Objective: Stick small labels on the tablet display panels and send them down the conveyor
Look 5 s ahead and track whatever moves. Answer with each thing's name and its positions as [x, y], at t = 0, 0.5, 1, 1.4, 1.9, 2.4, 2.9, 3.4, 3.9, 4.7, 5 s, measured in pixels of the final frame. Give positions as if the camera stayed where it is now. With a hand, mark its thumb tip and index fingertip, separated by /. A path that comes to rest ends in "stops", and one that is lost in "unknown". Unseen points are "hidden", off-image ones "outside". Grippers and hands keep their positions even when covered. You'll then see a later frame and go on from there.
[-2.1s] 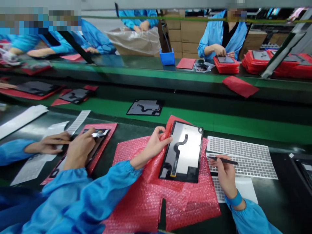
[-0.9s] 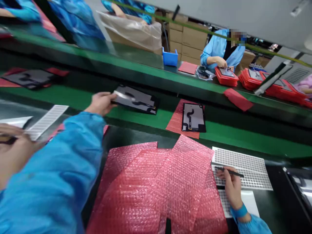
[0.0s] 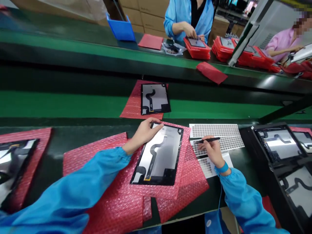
tablet display panel: [158, 154] [160, 152] [160, 152] [160, 154] [162, 157] [162, 156] [162, 156] [162, 156] [162, 156] [162, 156] [165, 157]
black tweezers: [209, 140] [203, 140] [204, 138] [199, 139] [193, 140] [192, 140] [192, 140] [220, 153] [222, 156] [192, 142] [161, 137]
left hand: [163, 125]/[160, 123] [192, 177]/[194, 160] [194, 174]/[194, 158] [181, 182]/[184, 159] [185, 176]/[180, 156] [182, 170]/[179, 151] [183, 170]/[179, 150] [189, 167]/[184, 150] [207, 195]/[204, 169] [184, 184]/[180, 160] [171, 181]/[166, 156]
right hand: [203, 139]/[203, 139] [198, 143]/[197, 141] [199, 139]/[199, 140] [193, 138]/[193, 140] [187, 140]/[186, 142] [186, 141]/[186, 142] [188, 140]/[187, 141] [215, 153]/[215, 154] [216, 157]/[215, 158] [186, 142]/[187, 144] [153, 139]/[155, 141]

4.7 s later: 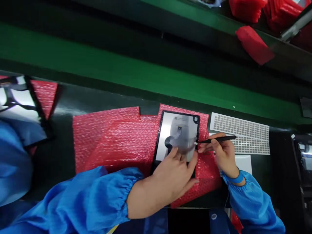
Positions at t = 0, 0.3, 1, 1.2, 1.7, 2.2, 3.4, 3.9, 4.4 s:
tablet display panel: [177, 144] [179, 145] [179, 145] [179, 145] [175, 145] [195, 83] [199, 72] stops
black tweezers: [217, 139] [180, 124] [177, 125] [179, 122] [206, 136] [254, 137] [205, 160] [201, 159] [237, 163]
pink bubble wrap sleeve: [180, 148] [181, 148] [182, 148] [182, 148] [178, 149] [194, 85] [197, 78] stops
stack of pink bubble wrap sleeves: [115, 143] [115, 143] [115, 143] [115, 143] [115, 143] [115, 143] [130, 159] hidden hidden
left hand: [196, 180]/[196, 152] [182, 171]/[180, 143] [175, 177]/[175, 149] [177, 167]/[173, 149] [159, 134]/[157, 138] [182, 76]/[172, 57] [117, 153]/[99, 153] unknown
right hand: [212, 138]/[209, 139] [171, 124]/[172, 125] [168, 125]/[170, 125] [171, 121]/[172, 123] [203, 135]/[200, 134] [251, 135]/[247, 134] [199, 167]/[197, 158] [191, 171]/[195, 155] [232, 160]/[234, 153]

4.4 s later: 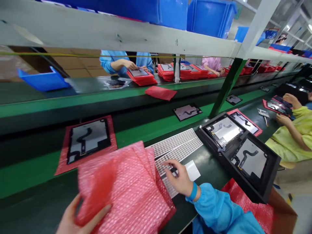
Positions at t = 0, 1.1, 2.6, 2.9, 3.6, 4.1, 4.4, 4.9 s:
tablet display panel: [188, 112] [180, 113] [118, 199] [118, 199] [118, 199] [113, 200] [117, 199] [115, 199]
black tweezers: [172, 170] [181, 146] [162, 139] [163, 141] [158, 143] [153, 145] [141, 156] [140, 158]
pink bubble wrap sleeve: hidden hidden [126, 206] [126, 206] [126, 206] [121, 200] [123, 199] [115, 194]
right hand: [166, 171]/[163, 165] [178, 145]/[174, 142] [158, 141]/[158, 141] [158, 142]/[159, 143] [153, 145]/[154, 147] [148, 146]/[151, 149] [136, 159]/[139, 161] [135, 161]/[138, 164]

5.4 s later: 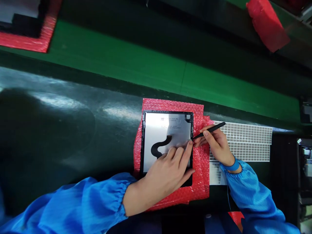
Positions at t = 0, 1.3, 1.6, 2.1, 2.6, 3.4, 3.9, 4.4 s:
black tweezers: [209, 131] [239, 171] [241, 169] [201, 141] [163, 124] [162, 124] [182, 127] [238, 145]
left hand: [189, 167]/[190, 143] [210, 208]/[215, 179] [211, 210]/[216, 179] [181, 186]/[180, 153] [173, 175]/[171, 152] [168, 178]/[166, 155] [159, 162]/[155, 155] [141, 135]/[136, 141]
right hand: [204, 131]/[200, 132] [232, 172]/[228, 170] [236, 169]/[232, 169] [191, 144]/[188, 141] [151, 126]/[154, 126] [148, 126]/[152, 127] [173, 124]/[174, 125] [235, 143]/[228, 140]

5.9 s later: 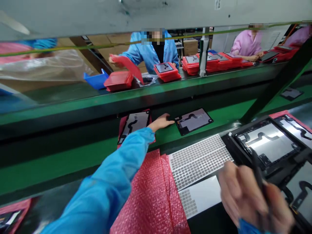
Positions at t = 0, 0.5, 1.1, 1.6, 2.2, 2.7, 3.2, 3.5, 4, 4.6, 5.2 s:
tablet display panel: [194, 121] [189, 120] [127, 188] [145, 196] [144, 195] [140, 190] [143, 193] stops
black tweezers: [261, 185] [235, 186] [208, 186] [180, 151] [179, 149] [177, 152] [169, 165] [170, 165] [170, 165] [170, 164] [204, 184]

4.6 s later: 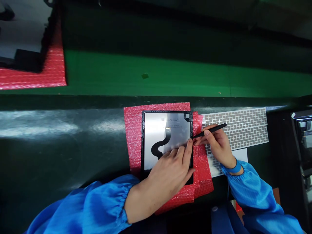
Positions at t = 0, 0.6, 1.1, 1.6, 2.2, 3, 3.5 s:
black tweezers: [210, 131] [241, 160] [238, 160] [242, 158] [164, 125] [162, 125] [175, 122]
left hand: [190, 166]/[190, 141] [207, 179]/[209, 157] [213, 196]/[214, 175] [215, 206]/[218, 181] [174, 164]/[172, 142] [178, 182]/[172, 144] [164, 157]/[159, 149]
right hand: [205, 130]/[203, 130] [234, 162]/[231, 161] [233, 162]/[230, 161] [241, 157]/[238, 158] [152, 125]/[159, 126] [150, 127]/[157, 127] [169, 117]/[175, 119]

